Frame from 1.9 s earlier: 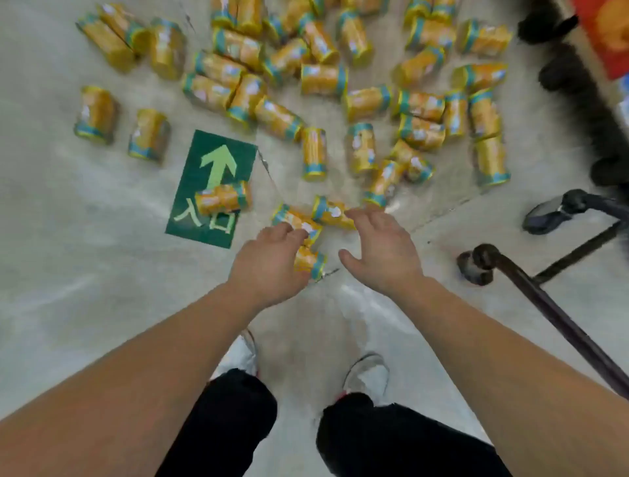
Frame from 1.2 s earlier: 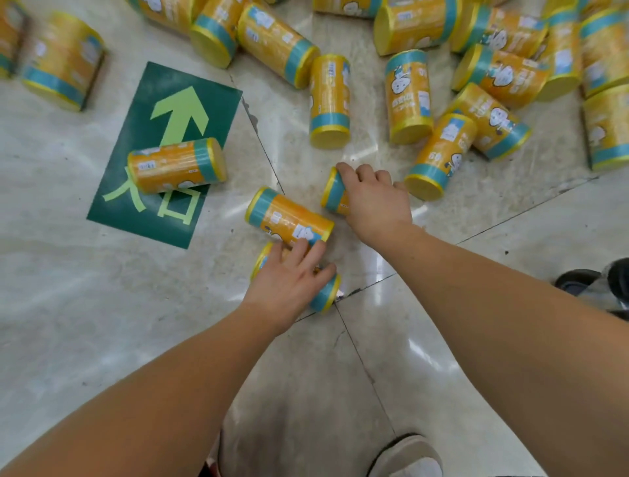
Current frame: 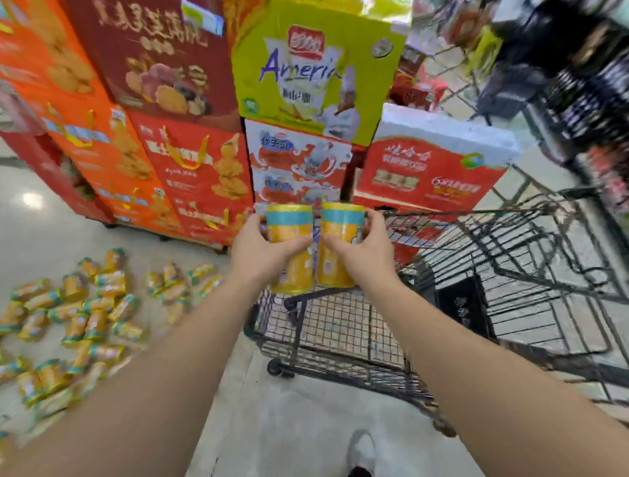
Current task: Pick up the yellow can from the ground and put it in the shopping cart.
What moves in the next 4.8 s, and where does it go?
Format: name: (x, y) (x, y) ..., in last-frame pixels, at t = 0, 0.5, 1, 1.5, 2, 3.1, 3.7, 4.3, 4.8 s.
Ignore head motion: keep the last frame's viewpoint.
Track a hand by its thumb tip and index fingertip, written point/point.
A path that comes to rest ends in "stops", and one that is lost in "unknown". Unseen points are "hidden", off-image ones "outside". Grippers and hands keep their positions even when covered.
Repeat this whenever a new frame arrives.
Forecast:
yellow can with teal band: (290, 248) (389, 311) (384, 360) (388, 362) stops
yellow can with teal band: (340, 245) (419, 319) (407, 372) (409, 373) (414, 375) stops
yellow can with teal band: (168, 464) (168, 464) (168, 464) (168, 464) (168, 464) (168, 464) (168, 464) (158, 429) (68, 320)
yellow can with teal band: (206, 379) (206, 379) (206, 379) (206, 379) (206, 379) (206, 379) (204, 379) (189, 375) (111, 288)
left hand: (311, 237)/(278, 221) (406, 301)/(387, 292) (401, 348)/(377, 339) (400, 350)/(386, 346) (387, 228)/(362, 211) (107, 437)/(88, 425) (169, 474)/(179, 442) (167, 436)/(155, 417) (95, 314)/(70, 303)
right hand: (326, 233)/(359, 209) (413, 306)/(429, 297) (399, 352)/(418, 345) (413, 348)/(423, 343) (385, 219)/(392, 205) (135, 395)/(145, 374) (192, 386)/(213, 372) (184, 379)/(197, 366) (107, 290)/(133, 271)

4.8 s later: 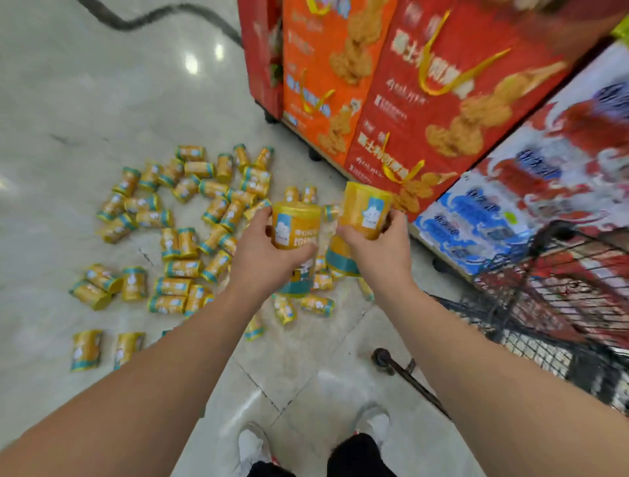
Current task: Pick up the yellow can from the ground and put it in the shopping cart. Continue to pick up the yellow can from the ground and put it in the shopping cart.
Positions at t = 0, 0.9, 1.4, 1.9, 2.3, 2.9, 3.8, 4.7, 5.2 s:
yellow can with teal band: (295, 248) (610, 380) (506, 424) (510, 429) stops
yellow can with teal band: (358, 229) outside (546, 451) (544, 454) stops
yellow can with teal band: hidden hidden hidden hidden hidden hidden (191, 374) (497, 210) (627, 389)
yellow can with teal band: (254, 327) (254, 327) (254, 327) (254, 327) (254, 327) (254, 327) (258, 316) (550, 260) outside
left hand: (315, 249)/(292, 219) outside (560, 433)/(514, 393) (559, 436)/(527, 406) outside (211, 272)/(184, 245) (199, 381)/(194, 362) (505, 232)/(436, 193) (627, 397)/(591, 374)
right hand: (337, 223)/(370, 210) outside (560, 433)/(579, 440) (569, 439)/(585, 448) outside (265, 254)/(286, 225) (246, 318)/(261, 300) (524, 256)/(576, 235) outside

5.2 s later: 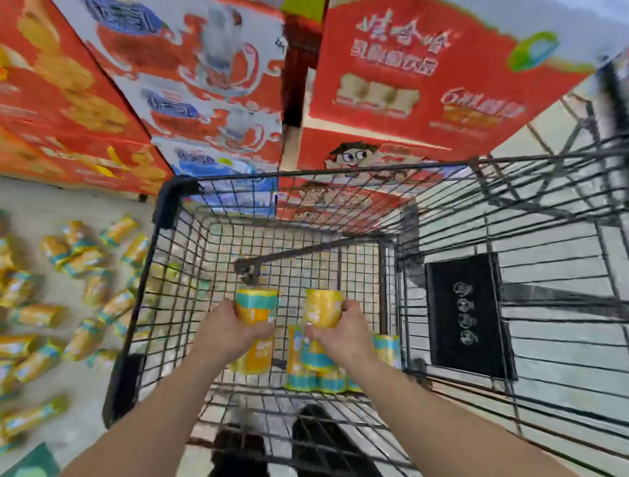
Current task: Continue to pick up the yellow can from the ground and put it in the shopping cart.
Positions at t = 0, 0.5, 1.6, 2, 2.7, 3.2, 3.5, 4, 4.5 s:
yellow can with teal band: (255, 329) (237, 355) hidden hidden hidden hidden (245, 353) stops
yellow can with teal band: (320, 328) (270, 357) hidden hidden hidden hidden (278, 353) stops
yellow can with teal band: (119, 362) (119, 362) (119, 362) (119, 362) (82, 369) outside outside (350, 270) (361, 302)
yellow can with teal band: (149, 334) (149, 334) (149, 334) (149, 334) (112, 339) outside outside (401, 275) (388, 308)
left hand: (277, 325)/(253, 320) (258, 352)/(232, 349) outside (28, 386)/(19, 389) (90, 362)/(68, 368) outside outside (370, 271)/(338, 252) (376, 309)/(350, 296)
right hand: (303, 329)/(334, 311) (246, 350)/(288, 340) outside (72, 361)/(79, 340) (112, 353)/(114, 328) outside outside (385, 272)/(408, 263) (384, 307)/(398, 303)

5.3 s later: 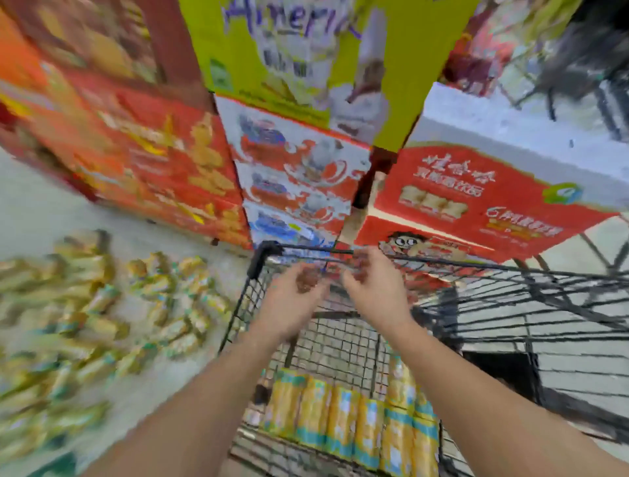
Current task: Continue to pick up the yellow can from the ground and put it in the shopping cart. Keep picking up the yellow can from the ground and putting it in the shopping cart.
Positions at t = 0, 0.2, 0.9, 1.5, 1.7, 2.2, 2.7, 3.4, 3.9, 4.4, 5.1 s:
yellow can with teal band: (68, 419) (68, 419) (68, 419) (73, 421) (78, 403) outside (339, 336) (347, 359) (339, 366) stops
yellow can with teal band: (180, 340) (180, 340) (180, 340) (176, 345) (144, 355) (23, 285) (386, 341) (369, 372) hidden hidden hidden
left hand: (328, 281)/(321, 272) (101, 238)/(90, 223) (33, 430)/(31, 408) (70, 432)/(80, 410) (77, 418)/(75, 395) outside (363, 338)/(338, 312) (357, 362)/(336, 336) (315, 293)/(309, 273) (30, 234)/(29, 220) (152, 329)/(149, 314)
right hand: (340, 270)/(350, 257) (150, 232)/(160, 210) (123, 368)/(133, 349) (168, 360)/(164, 341) (133, 369)/(138, 345) outside/(5, 248) (375, 326)/(399, 319) (366, 363)/(384, 357) (330, 292)/(341, 281) (62, 229)/(84, 215) (205, 320)/(215, 303)

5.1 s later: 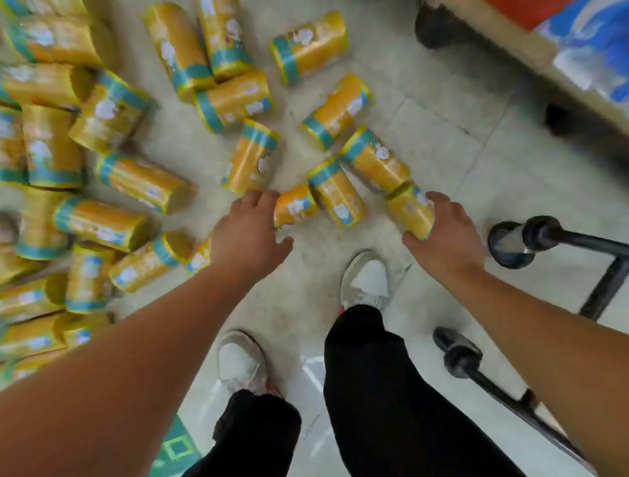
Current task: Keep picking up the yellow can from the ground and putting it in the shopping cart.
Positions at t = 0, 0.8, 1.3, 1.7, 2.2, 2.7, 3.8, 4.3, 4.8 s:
yellow can with teal band: (288, 208) (300, 194) hidden hidden hidden outside outside stops
yellow can with teal band: (414, 210) (418, 204) hidden hidden hidden outside outside stops
left hand: (290, 237)/(275, 194) (316, 222)/(289, 174) unknown
right hand: (407, 232)/(428, 193) (407, 220)/(442, 188) unknown

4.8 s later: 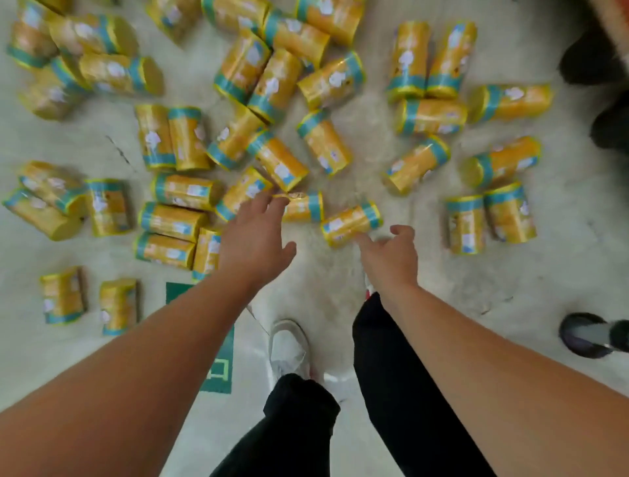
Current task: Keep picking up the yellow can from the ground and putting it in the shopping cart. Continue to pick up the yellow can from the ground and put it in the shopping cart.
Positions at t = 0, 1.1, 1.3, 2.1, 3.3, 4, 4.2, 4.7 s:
yellow can with teal band: (297, 207) (340, 191) (425, 133) outside hidden hidden hidden hidden
yellow can with teal band: (351, 223) (476, 214) hidden hidden hidden hidden hidden hidden
left hand: (294, 241)/(284, 197) (394, 232)/(358, 164) unknown
right hand: (360, 235)/(390, 229) (456, 200)/(516, 196) unknown

